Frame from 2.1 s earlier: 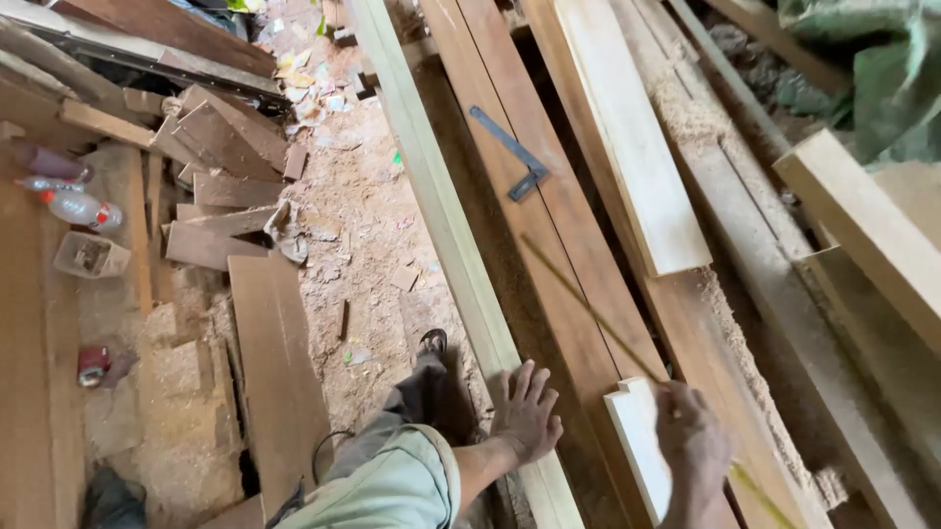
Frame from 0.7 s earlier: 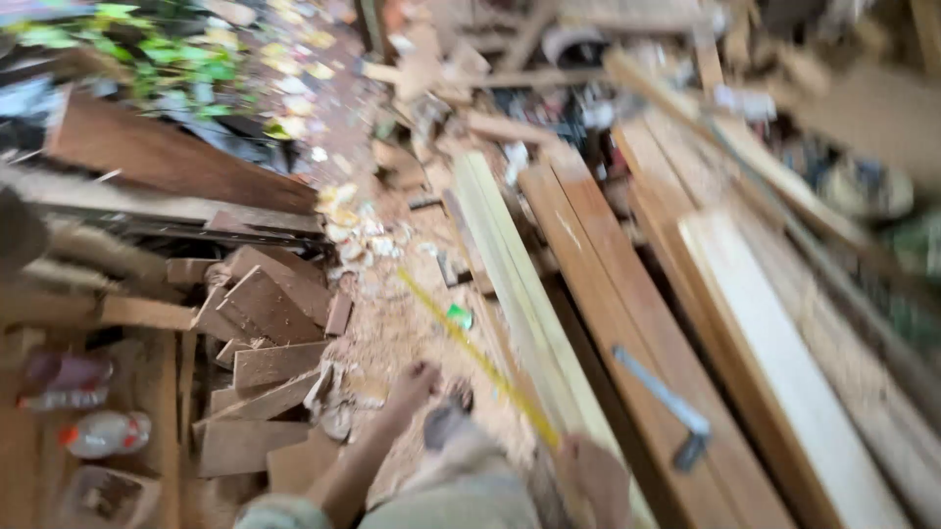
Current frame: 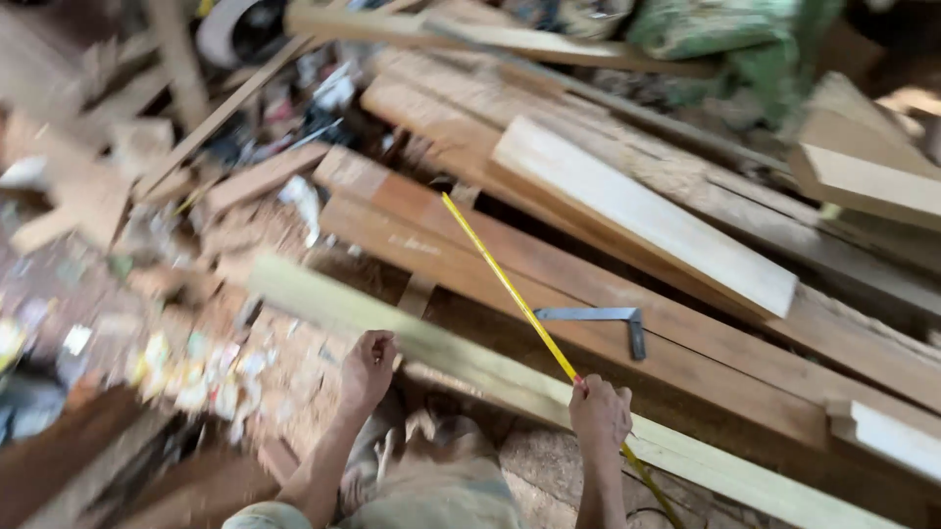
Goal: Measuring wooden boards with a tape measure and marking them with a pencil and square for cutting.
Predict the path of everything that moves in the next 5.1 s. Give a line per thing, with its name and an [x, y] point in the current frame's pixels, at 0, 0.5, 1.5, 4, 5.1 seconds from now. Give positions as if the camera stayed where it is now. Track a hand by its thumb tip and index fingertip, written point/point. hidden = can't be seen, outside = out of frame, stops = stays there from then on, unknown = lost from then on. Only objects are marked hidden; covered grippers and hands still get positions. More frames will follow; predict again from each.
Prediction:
yellow measuring tape strip: [562, 364] [608, 362] [604, 367] [691, 399] [522, 377]
short wide pale wooden board: [641, 215] [641, 215] [610, 246] [533, 309] [530, 308]
red pencil: [578, 382] [604, 382] [597, 391] hidden [580, 490]
left hand: [388, 344]/[391, 338] [486, 242]/[494, 206] [519, 264]/[551, 203] [470, 314]/[474, 308] [459, 302]/[461, 301]
right hand: [582, 380]/[583, 394] [608, 380]/[607, 385] [603, 388]/[595, 394] outside [605, 479]/[601, 478]

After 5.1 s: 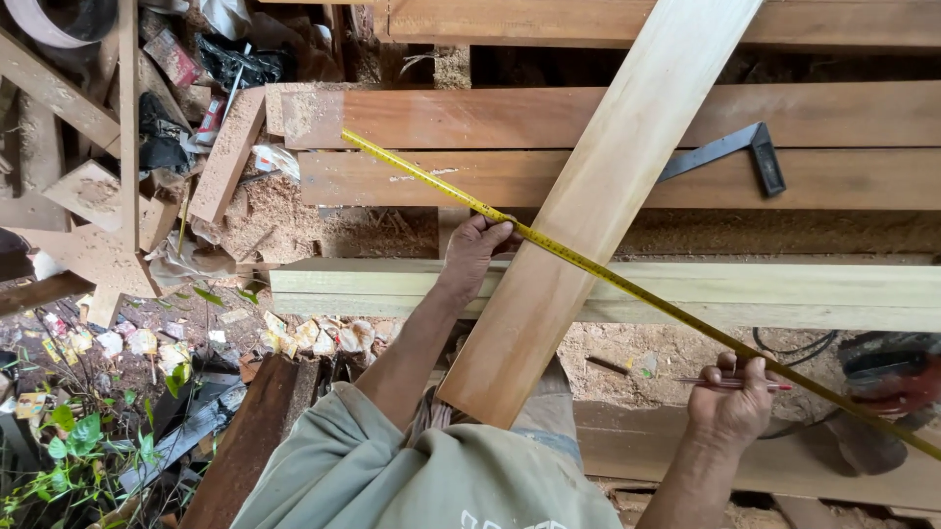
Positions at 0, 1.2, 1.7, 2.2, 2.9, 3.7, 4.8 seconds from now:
yellow measuring tape strip: [625, 285] [609, 278] [616, 283] [626, 289] [608, 277] stops
short wide pale wooden board: [606, 184] [604, 174] [601, 180] [599, 187] [594, 194] stops
red pencil: [735, 384] [738, 384] [723, 373] [637, 337] [620, 288] stops
right hand: [766, 365]/[761, 365] [762, 365]/[755, 362] [747, 352]/[748, 361] [622, 317]/[621, 328] [604, 281]/[613, 271] stops

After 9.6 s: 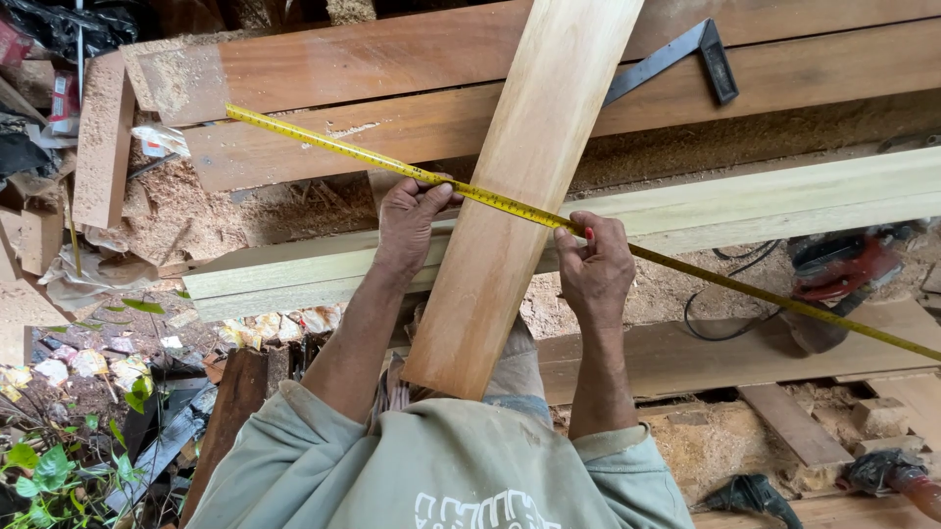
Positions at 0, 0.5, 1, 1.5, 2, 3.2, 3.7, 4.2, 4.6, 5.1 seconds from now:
yellow measuring tape strip: [566, 225] [566, 225] [565, 224] [566, 223] [565, 223] [569, 227] [665, 213] [710, 201] [673, 189] [650, 197]
short wide pale wooden board: [532, 145] [532, 146] [532, 144] [533, 145] [532, 148] [536, 151] [552, 143] outside outside outside
red pencil: [588, 232] [589, 231] [590, 227] [591, 223] [592, 224] [586, 235] [698, 263] [693, 243] [689, 227] [685, 208]
left hand: [452, 184]/[450, 176] [452, 183]/[450, 175] [452, 182]/[450, 174] [452, 183]/[451, 175] [452, 182]/[450, 174] [450, 180]/[446, 169] [522, 195]/[494, 179] [469, 50]/[477, 49] [495, 25]/outside [459, 315]/[416, 235]
right hand: [562, 231]/[574, 216] [560, 229]/[573, 217] [563, 226]/[576, 218] [566, 226]/[578, 221] [565, 229]/[577, 221] [578, 233]/[577, 229] [687, 256]/[677, 252] [699, 261]/[730, 232] [702, 249]/[701, 231] [667, 202]/[665, 199]

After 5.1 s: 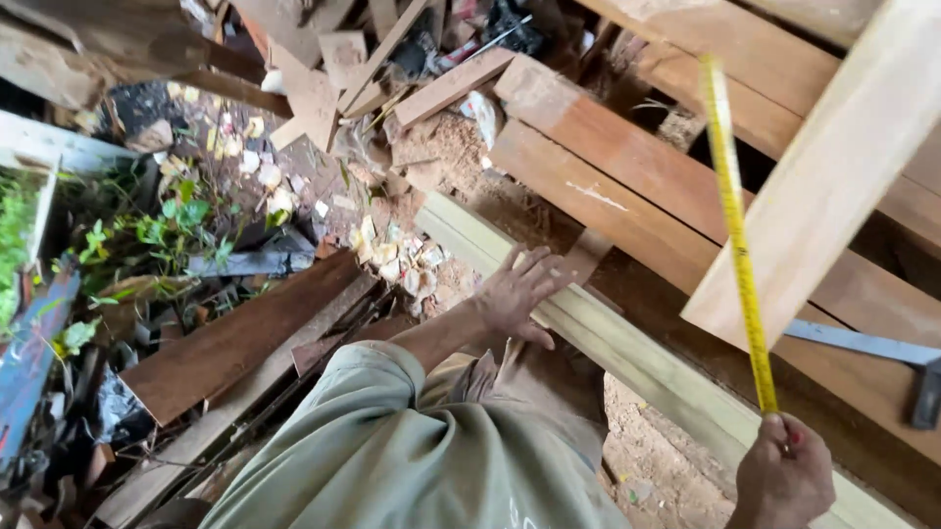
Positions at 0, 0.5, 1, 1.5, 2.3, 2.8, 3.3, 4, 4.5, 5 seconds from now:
yellow measuring tape strip: [767, 404] [584, 299] [540, 281] [507, 263] [500, 257] stops
red pencil: [791, 436] [602, 313] [552, 291] [546, 284] [541, 278] [546, 280] [534, 274] [536, 276] stops
left hand: [555, 348]/[576, 275] [508, 304]/[521, 242] [392, 192]/[398, 185] [395, 177]/[392, 189] stops
right hand: [780, 419]/[778, 417] [587, 304]/[598, 303] [541, 285]/[552, 283] [537, 280]/[544, 278] [530, 277]/[535, 273] [536, 278]/[541, 275] [520, 269]/[532, 270] [523, 271]/[535, 271] stops

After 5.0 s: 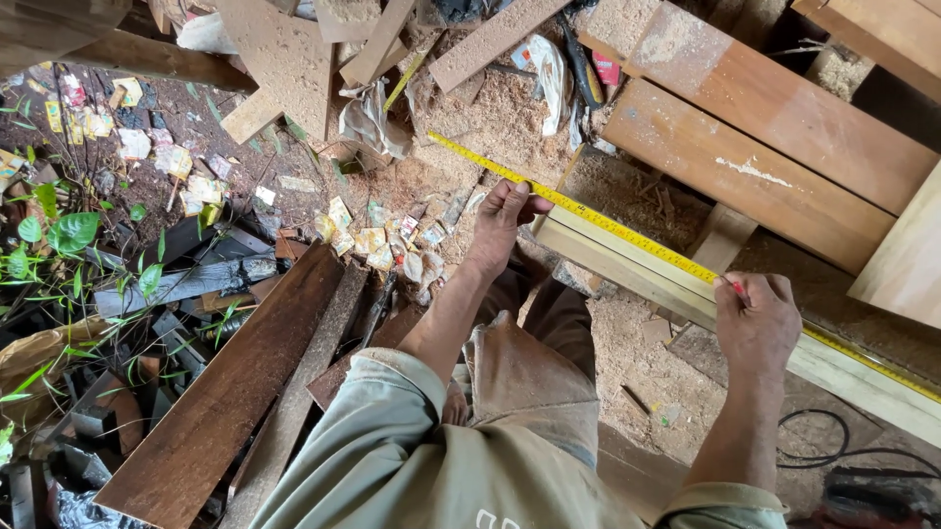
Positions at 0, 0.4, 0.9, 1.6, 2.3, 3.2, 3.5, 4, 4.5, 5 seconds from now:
red pencil: [738, 289] [739, 289] [740, 289] [730, 285] [731, 287] [678, 288] [662, 286] stops
left hand: [525, 186]/[527, 201] [525, 186]/[526, 200] [524, 184]/[527, 199] [535, 204]/[521, 204] [622, 219]/[621, 212] [627, 214]/[625, 215] stops
right hand: [720, 285]/[731, 282] [721, 286]/[731, 282] [722, 284]/[732, 279] [714, 281]/[724, 279] [717, 282]/[726, 278] [652, 265]/[667, 256] [641, 262]/[653, 262] stops

